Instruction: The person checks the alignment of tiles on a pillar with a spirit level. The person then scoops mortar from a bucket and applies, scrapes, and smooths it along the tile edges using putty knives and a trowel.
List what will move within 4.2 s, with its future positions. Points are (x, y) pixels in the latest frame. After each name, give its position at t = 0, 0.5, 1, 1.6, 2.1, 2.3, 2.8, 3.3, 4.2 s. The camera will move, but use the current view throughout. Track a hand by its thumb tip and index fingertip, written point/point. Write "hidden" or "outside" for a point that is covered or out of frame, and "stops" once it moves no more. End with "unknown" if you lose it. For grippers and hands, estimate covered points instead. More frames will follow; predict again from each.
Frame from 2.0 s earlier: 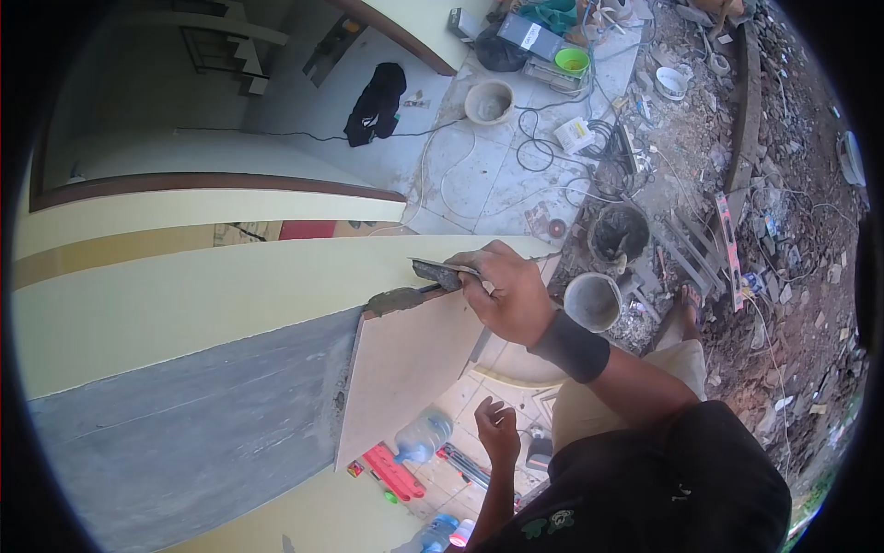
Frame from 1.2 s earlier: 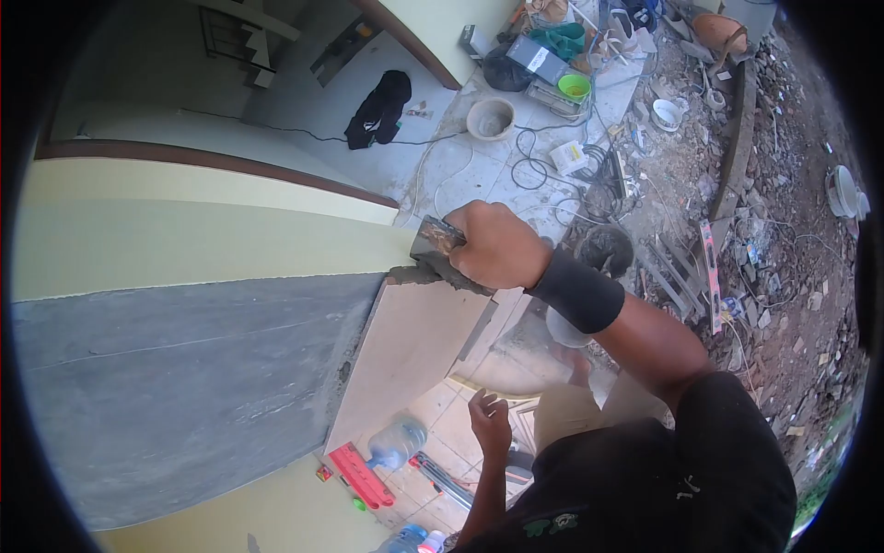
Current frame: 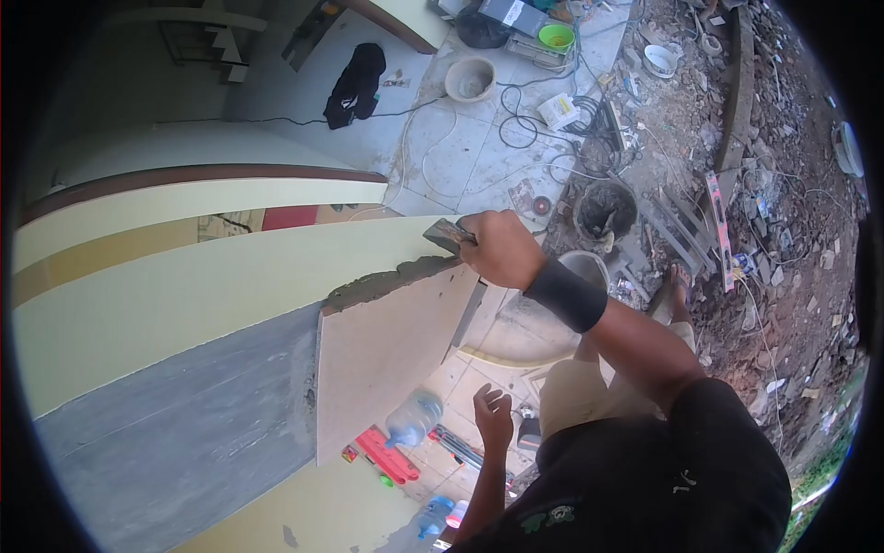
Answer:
flat rectangular metal putty knife: (449, 238) (328, 266) (454, 250) (462, 284) (410, 247) (461, 220) (471, 277) (406, 245) (399, 293)
left hand: (507, 398)/(490, 387) (507, 391)/(491, 380) (513, 435)/(503, 431) (514, 418)/(505, 412) (518, 420)/(511, 415) (517, 418)/(510, 413) (513, 420)/(507, 415) (518, 408)/(511, 404) (519, 396)/(516, 393)
right hand: (471, 244)/(467, 240) (368, 265)/(373, 254) (473, 267)/(466, 249) (486, 302)/(477, 274) (438, 244)/(440, 240) (480, 224)/(481, 224) (491, 289)/(478, 270) (424, 241)/(435, 239) (406, 308)/(407, 294)

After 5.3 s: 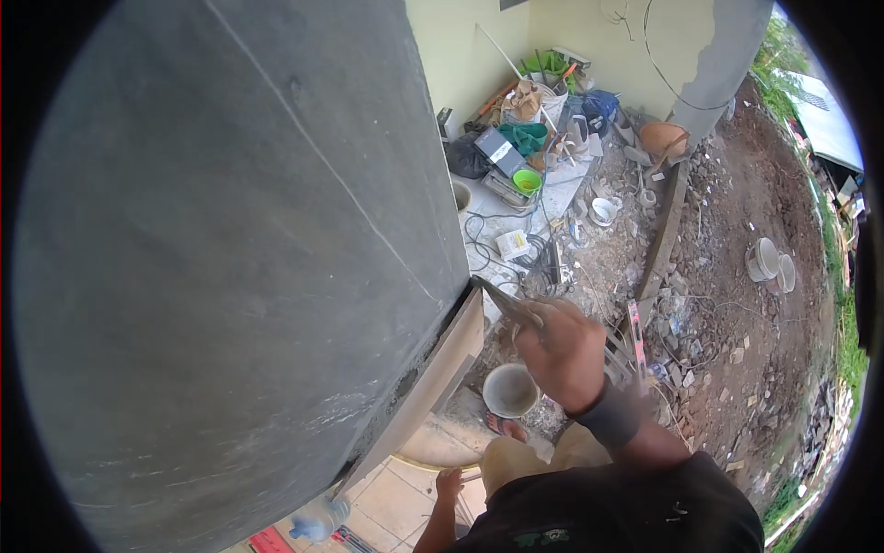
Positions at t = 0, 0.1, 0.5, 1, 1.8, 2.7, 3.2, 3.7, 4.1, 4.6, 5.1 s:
flat rectangular metal putty knife: (507, 304) (515, 286) (516, 299) (505, 274) (488, 210) (543, 285) (600, 381) (601, 385) (587, 390) (514, 382) (514, 390)
left hand: (460, 468)/(457, 466) (458, 465)/(455, 464) (456, 465)/(455, 464) (441, 486)/(438, 484) (463, 498)/(456, 497) (479, 478)/(474, 477) (548, 372)/(535, 366) (547, 357)/(538, 353) (526, 402)/(515, 403) (486, 401)/(478, 400) (493, 404)/(487, 402)
right hand: (529, 328)/(524, 304) (531, 306)/(532, 296) (537, 318)/(534, 301) (529, 302)/(526, 279) (510, 227)/(505, 237) (552, 275)/(549, 282) (605, 374)/(602, 377) (605, 379)/(603, 382) (589, 383)/(587, 386) (512, 385)/(516, 386) (515, 386)/(517, 387)

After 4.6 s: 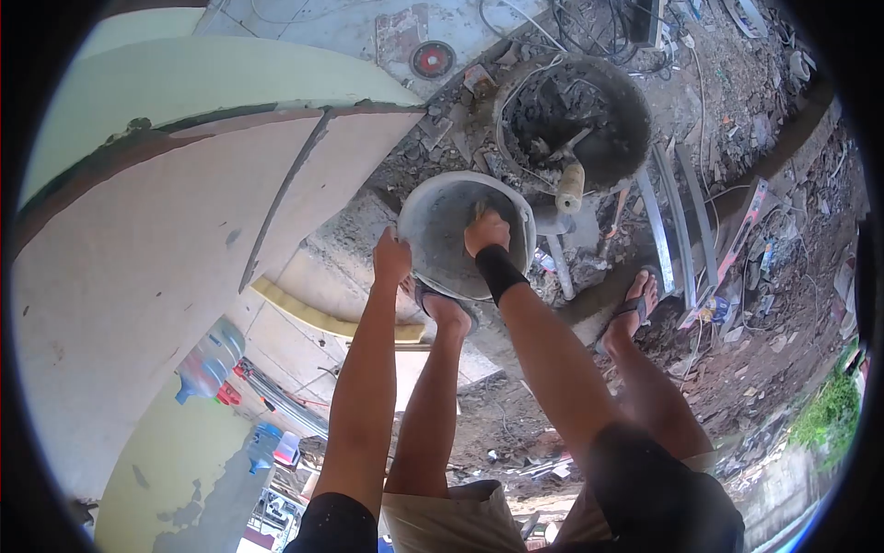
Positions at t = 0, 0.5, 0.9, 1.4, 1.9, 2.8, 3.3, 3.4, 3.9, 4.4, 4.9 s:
flat rectangular metal putty knife: (481, 213) (474, 230) (472, 414) hidden hidden hidden hidden hidden hidden hidden hidden
left hand: (406, 243)/(392, 233) (417, 255)/(406, 244) (383, 383)/(360, 354) (301, 463)/(287, 441) (279, 443)/(275, 442) (240, 454)/(244, 446) (246, 458)/(249, 446) (243, 456)/(249, 443) (247, 463)/(245, 460) (245, 475)/(243, 476) (246, 483)/(245, 485)
right hand: (474, 220)/(482, 220) (479, 224)/(484, 222) (493, 406)/(473, 380) unknown

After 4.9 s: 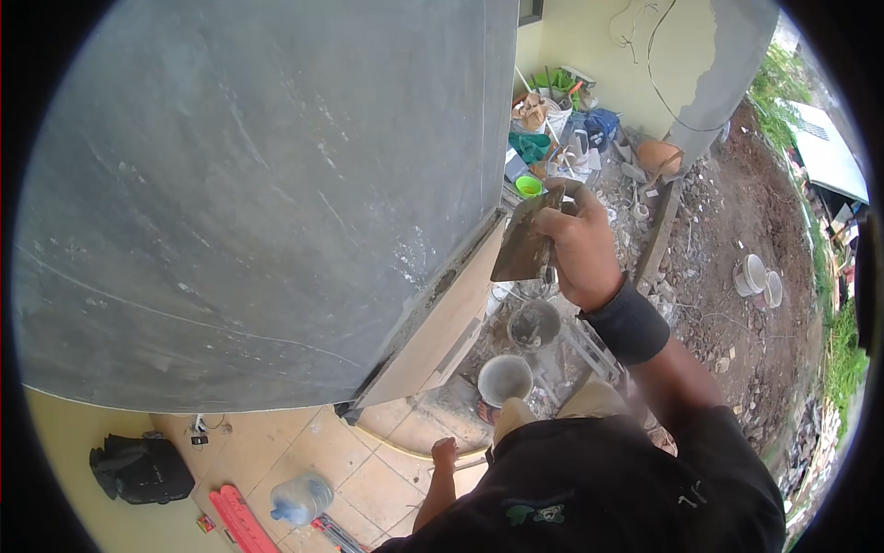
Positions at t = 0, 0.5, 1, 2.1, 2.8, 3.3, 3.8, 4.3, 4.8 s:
flat rectangular metal putty knife: (526, 238) (503, 244) (457, 325) (487, 262) (598, 341) (584, 382) (591, 372) (594, 362) (608, 317)
wooden-handled mortar trowel: (535, 335) (535, 335) (535, 335) (535, 335) (535, 335) (538, 330) (549, 328) (545, 338) (555, 357)
left hand: (453, 437)/(452, 438) (455, 442)/(455, 444) (454, 448)/(453, 447) (540, 496)/(544, 494) (526, 435)/(515, 436) (543, 341)/(532, 337) (549, 329)/(548, 336) (549, 358)/(547, 360) (578, 395)/(567, 383)
right hand: (540, 220)/(544, 191) (514, 220)/(508, 186) (475, 317)/(478, 266) (512, 265)/(494, 262) (601, 342)/(602, 342) (587, 383)/(588, 382) (596, 372)/(596, 372) (601, 357)/(596, 354) (614, 315)/(609, 312)

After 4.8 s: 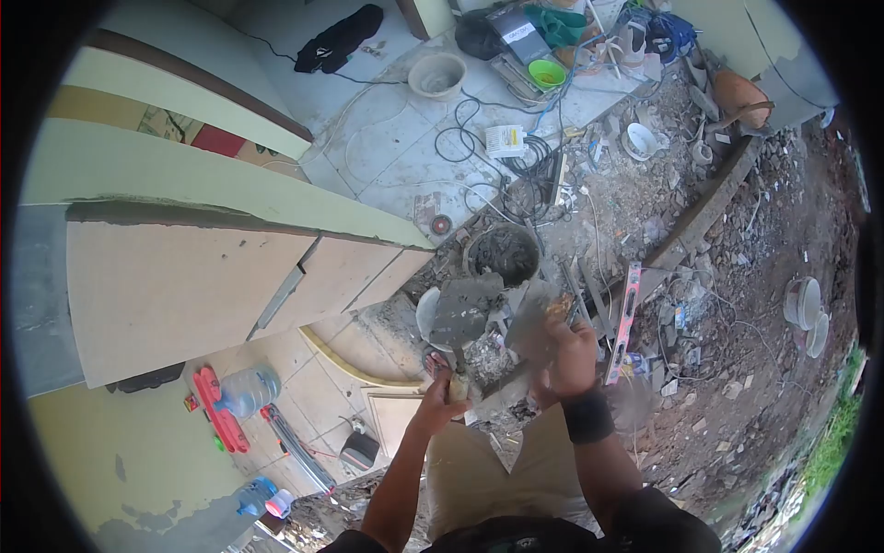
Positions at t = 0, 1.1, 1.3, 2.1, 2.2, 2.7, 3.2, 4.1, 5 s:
flat rectangular metal putty knife: (540, 322) (136, 372) (34, 248) (77, 272) (75, 272) (42, 262) (64, 274) (69, 319) (53, 329)
wooden-handled mortar trowel: (460, 336) (197, 487) (186, 489) (192, 464) (192, 466) (186, 475) (192, 473) (196, 471) (196, 466)
left hand: (468, 407)/(465, 381) (342, 464)/(350, 428) (320, 468)/(333, 439) (311, 463)/(327, 438) (310, 462)/(326, 439) (304, 462)/(318, 439) (308, 465)/(321, 441) (307, 465)/(319, 445) (305, 468)/(315, 451)
right hand: (554, 324)/(547, 313) (146, 400)/(123, 347) (50, 299)/(45, 259) (101, 297)/(70, 287) (101, 303)/(71, 290) (64, 287)/(38, 280) (76, 293)/(56, 279) (85, 344)/(65, 326) (68, 347)/(44, 333)

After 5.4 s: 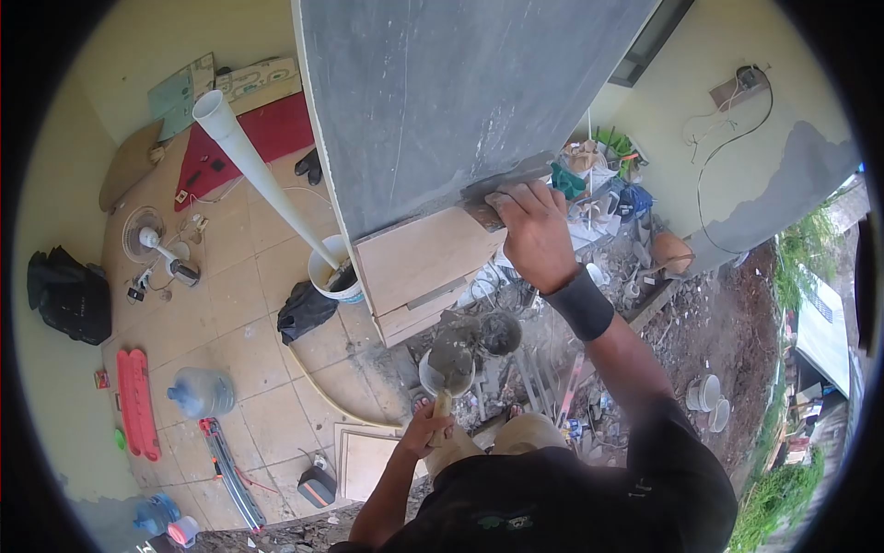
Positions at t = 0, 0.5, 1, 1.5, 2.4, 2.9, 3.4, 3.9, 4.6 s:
flat rectangular metal putty knife: (495, 203) (445, 216) (466, 235) (474, 212) (437, 199) (482, 196) (434, 225) (445, 224) (546, 162)
wooden-handled mortar trowel: (449, 372) (433, 372) (432, 367) (435, 370) (429, 369) (427, 364) (416, 371) (415, 367) (424, 362)
left hand: (449, 419)/(451, 411) (439, 421)/(441, 408) (438, 422)/(438, 411) (436, 428)/(438, 414) (434, 422)/(436, 409) (434, 420)/(436, 405) (426, 425)/(427, 410) (426, 422)/(429, 408) (430, 417)/(429, 400)
right hand: (513, 224)/(495, 198) (451, 236)/(439, 207) (483, 252)/(467, 215) (488, 238)/(476, 206) (454, 217)/(456, 212) (511, 222)/(508, 215) (451, 250)/(423, 224) (473, 246)/(444, 219) (559, 183)/(561, 181)

